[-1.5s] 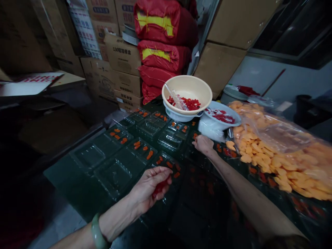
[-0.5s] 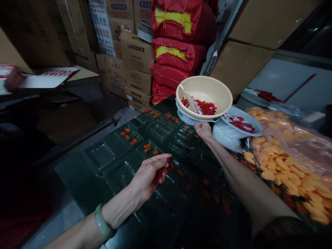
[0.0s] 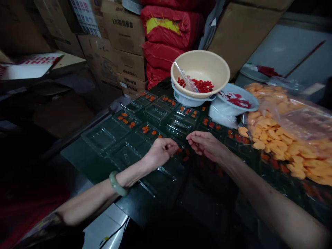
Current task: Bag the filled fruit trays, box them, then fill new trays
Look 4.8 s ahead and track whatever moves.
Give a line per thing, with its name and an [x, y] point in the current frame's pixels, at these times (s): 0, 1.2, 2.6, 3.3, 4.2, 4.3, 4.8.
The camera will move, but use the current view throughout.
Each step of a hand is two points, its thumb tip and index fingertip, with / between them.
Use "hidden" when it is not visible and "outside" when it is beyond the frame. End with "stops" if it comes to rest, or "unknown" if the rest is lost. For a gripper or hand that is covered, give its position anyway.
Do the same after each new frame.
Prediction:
handful of red fruit pieces: hidden hidden hidden [150, 126] [137, 130] [140, 131] [145, 135]
left hand: [179, 148]/[178, 152] [167, 154]/[173, 155] [151, 136]/[151, 136] [150, 125]/[151, 130] [140, 126]/[140, 124] [142, 128]/[144, 124] [151, 121]/[151, 129]
right hand: [190, 138]/[189, 139] [167, 167]/[166, 170] [161, 134]/[162, 134] [152, 125]/[152, 131] [158, 132]/[155, 127] [162, 133]/[160, 129] [187, 109]/[187, 115]

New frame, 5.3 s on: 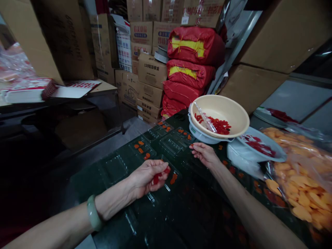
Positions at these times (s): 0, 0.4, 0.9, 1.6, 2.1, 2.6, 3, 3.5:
handful of red fruit pieces: [158, 177] [153, 177] [145, 172] [106, 170] [108, 173] [110, 176] [136, 221] hidden
right hand: [192, 147]/[194, 145] [184, 133]/[187, 133] [155, 163]/[155, 166] [167, 124]/[167, 125] [128, 172]/[130, 170] [146, 146]/[145, 145] [161, 215]/[148, 232] unknown

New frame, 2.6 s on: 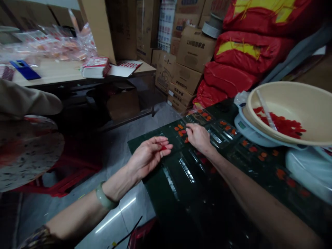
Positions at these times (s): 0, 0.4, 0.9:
handful of red fruit pieces: [162, 147] [197, 191] hidden
left hand: [162, 148]/[166, 139] [200, 186]/[205, 187] outside
right hand: [188, 129]/[186, 128] [213, 195]/[199, 203] unknown

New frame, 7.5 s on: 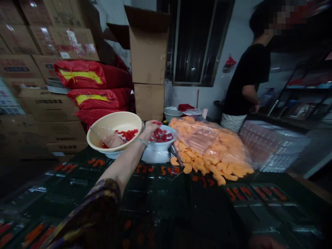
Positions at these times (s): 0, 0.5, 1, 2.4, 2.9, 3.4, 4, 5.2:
bunch of red sachets: [158, 129] hidden hidden [261, 236] outside outside outside hidden
small red sachet: hidden hidden hidden [317, 195] [293, 205] stops

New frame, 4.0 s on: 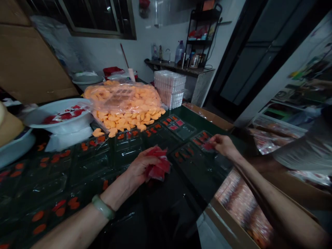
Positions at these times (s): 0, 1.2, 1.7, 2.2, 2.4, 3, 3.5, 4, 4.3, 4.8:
bunch of red sachets: [158, 164] hidden hidden [197, 183] [192, 185] [165, 188] [171, 184] [169, 193] [162, 197] [134, 183]
open cardboard box of bagged fruit trays: [249, 207] [268, 215] [261, 238] [241, 219] stops
small red sachet: hidden hidden hidden hidden hidden hidden hidden [171, 179] [179, 145] [152, 141]
right hand: [209, 144]/[209, 144] [229, 215]/[230, 212] [215, 233]/[216, 231] [232, 217]/[228, 214] [230, 185]/[227, 175] [223, 139]/[225, 146] [216, 141]/[217, 139] [177, 180]/[174, 183] [183, 143]/[184, 146] [155, 136]/[156, 136]

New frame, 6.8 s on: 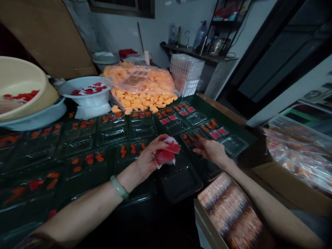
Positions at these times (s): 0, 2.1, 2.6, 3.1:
bunch of red sachets: [166, 152] [129, 152] [109, 146] [107, 150]
small red sachet: hidden [143, 125] [137, 121] [116, 124]
left hand: [169, 147]/[168, 139] [131, 144]/[129, 139] [108, 140]/[106, 134] [106, 140]/[104, 137]
right hand: [194, 149]/[199, 145] [149, 124]/[151, 127] [140, 119]/[144, 118] [108, 144]/[109, 149]

